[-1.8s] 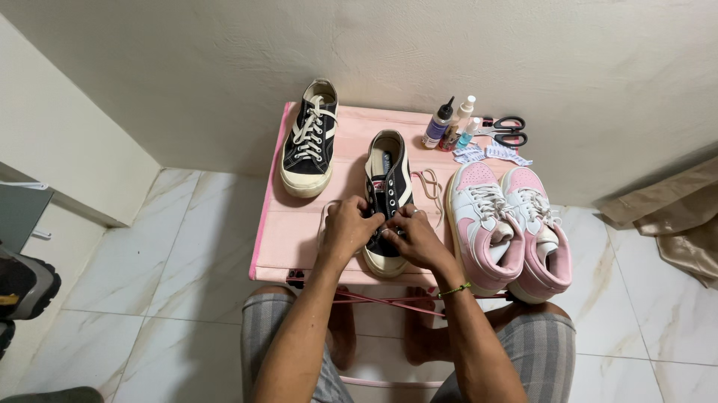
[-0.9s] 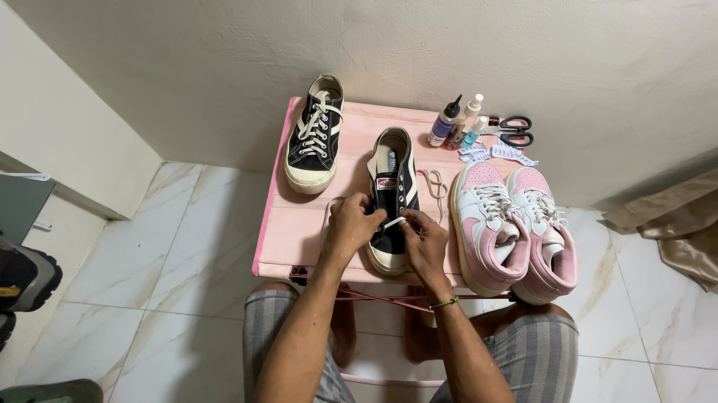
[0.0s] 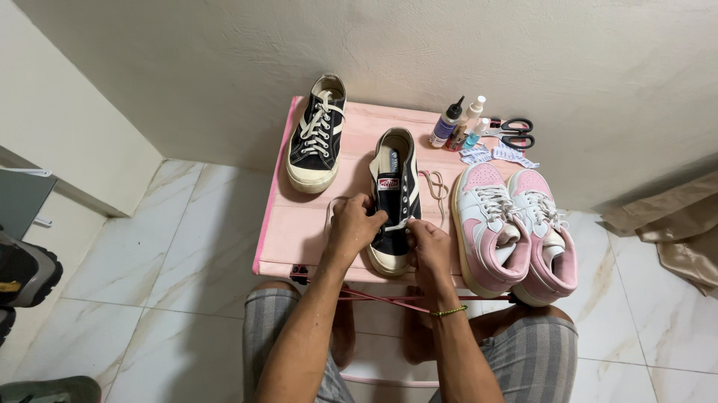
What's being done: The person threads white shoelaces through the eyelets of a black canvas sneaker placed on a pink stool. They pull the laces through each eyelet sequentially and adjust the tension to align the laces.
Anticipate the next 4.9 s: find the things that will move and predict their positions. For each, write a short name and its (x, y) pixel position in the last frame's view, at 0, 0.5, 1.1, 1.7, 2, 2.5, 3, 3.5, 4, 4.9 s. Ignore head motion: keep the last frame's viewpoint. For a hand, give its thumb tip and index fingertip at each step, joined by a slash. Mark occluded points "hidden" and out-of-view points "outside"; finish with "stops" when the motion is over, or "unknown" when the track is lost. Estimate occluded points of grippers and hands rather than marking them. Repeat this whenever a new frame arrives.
right hand: (408, 223)/(406, 226) (414, 221)/(409, 224) (393, 230)/(390, 223) (405, 216)/(403, 214) (393, 224)/(401, 211) (393, 228)/(398, 225) (388, 226)/(385, 232) (398, 220)/(393, 222) (391, 221)/(411, 207) (413, 206)/(405, 215)

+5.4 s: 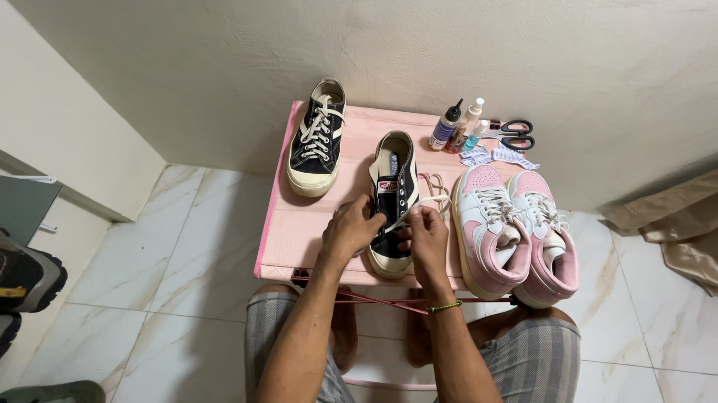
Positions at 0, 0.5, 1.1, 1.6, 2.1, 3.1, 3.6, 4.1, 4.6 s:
left hand: (384, 218)/(373, 204) (383, 219)/(373, 205) (384, 218)/(372, 202) (391, 217)/(375, 208) (389, 214)/(382, 212) (387, 217)/(383, 220) (387, 214)/(382, 216) (389, 222)/(374, 204) (389, 222)/(379, 197)
right hand: (414, 207)/(406, 213) (412, 208)/(416, 206) (387, 221)/(395, 218) (387, 230)/(390, 226) (394, 224)/(397, 224) (389, 229)/(393, 220) (390, 226)/(396, 219) (391, 225)/(394, 222) (389, 224)/(397, 215)

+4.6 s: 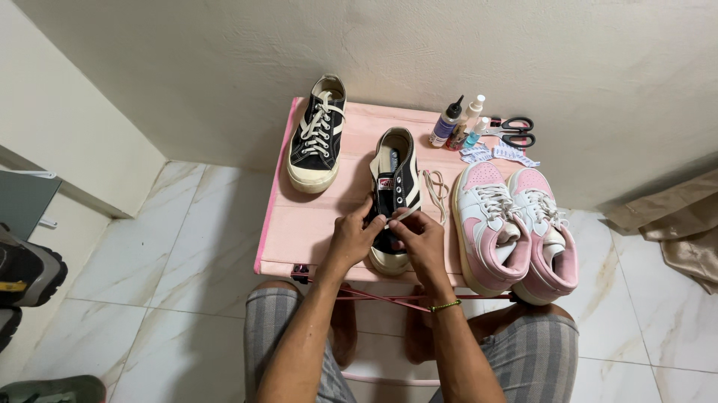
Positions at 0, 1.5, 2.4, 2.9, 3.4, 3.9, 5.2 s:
left hand: (388, 218)/(378, 194) (370, 194)/(383, 192) (418, 231)/(400, 234) (404, 230)/(409, 201) (373, 199)/(348, 168) (399, 220)/(398, 210) (365, 202)/(373, 206)
right hand: (388, 221)/(396, 211) (416, 204)/(414, 197) (412, 232)/(414, 230) (415, 238)/(410, 230) (415, 236)/(412, 226) (439, 202)/(430, 195) (409, 234)/(416, 242)

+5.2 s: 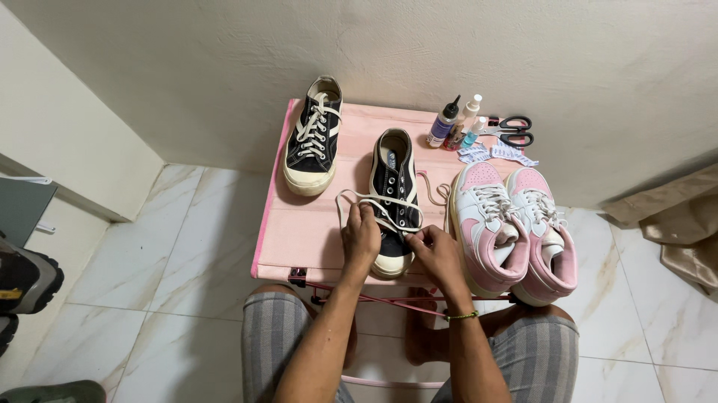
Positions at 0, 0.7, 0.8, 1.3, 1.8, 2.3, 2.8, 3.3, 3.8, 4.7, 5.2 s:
white shoelace: (399, 216) (401, 218) (403, 221) (407, 229) (424, 220) (423, 224) stops
left hand: (362, 204)/(371, 207) (363, 207)/(371, 212) (365, 207)/(374, 213) (363, 205)/(375, 215) (362, 206)/(374, 214) (362, 205)/(376, 217) stops
right hand: (407, 236)/(414, 243) (420, 230)/(417, 236) (411, 235)/(412, 240) (416, 239)/(420, 251) (423, 219)/(420, 224) (412, 225)/(416, 219) (405, 229)/(409, 227) (404, 228)/(414, 226) (424, 214)/(421, 220) (415, 224)/(414, 220) (403, 232)/(417, 219)

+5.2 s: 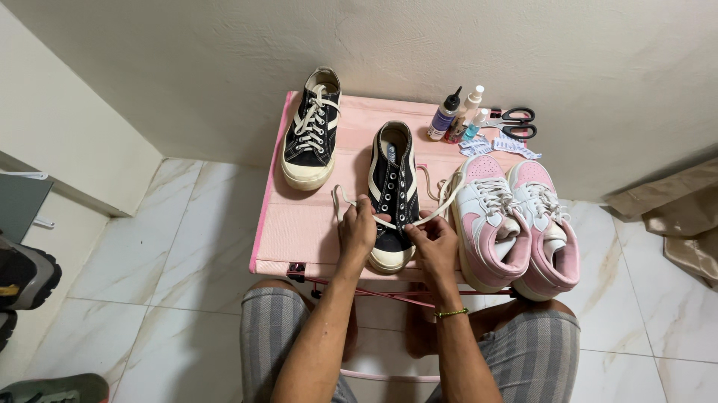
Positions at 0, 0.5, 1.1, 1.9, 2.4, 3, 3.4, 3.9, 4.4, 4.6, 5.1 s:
left hand: (366, 195)/(377, 214) (365, 194)/(378, 213) (369, 198)/(379, 212) (380, 201)/(382, 213) (377, 201)/(378, 211) (386, 210)/(374, 215) stops
right hand: (403, 225)/(417, 212) (411, 222)/(424, 211) (408, 224)/(417, 213) (404, 226)/(409, 225) (408, 225)/(413, 223) (411, 225)/(414, 220) (416, 221)/(416, 219) (419, 219)/(423, 218) (407, 230)/(414, 224) (421, 226)/(422, 222) (421, 225)/(425, 218)

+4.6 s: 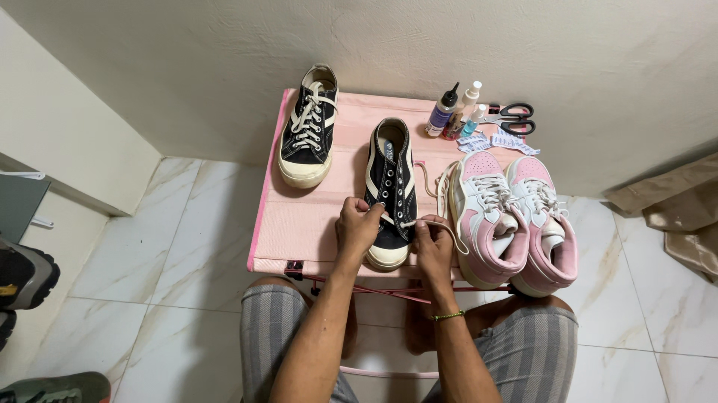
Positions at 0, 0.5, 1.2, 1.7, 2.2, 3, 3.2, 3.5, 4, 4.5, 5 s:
white shoelace: (430, 223) (428, 222) (429, 217) (428, 216) (431, 221) (430, 211) (428, 209) (429, 207) (431, 193) (404, 199) (396, 181)
left hand: (381, 206)/(369, 210) (381, 206)/(369, 210) (381, 205)/(370, 210) (379, 205)/(369, 209) (378, 205)/(369, 209) (397, 209)/(388, 211) (403, 213)/(393, 210) (400, 212)/(395, 211) (395, 209)/(392, 212) (393, 190)/(398, 195) (413, 200)/(415, 204)
right hand: (419, 223)/(420, 219) (419, 222)/(422, 215) (418, 218)/(417, 220) (416, 217)/(418, 214) (415, 217)/(419, 213) (413, 217)/(415, 213) (405, 220)/(407, 214) (412, 217)/(414, 211) (422, 194)/(427, 189) (401, 217)/(404, 209) (395, 179)/(399, 168)

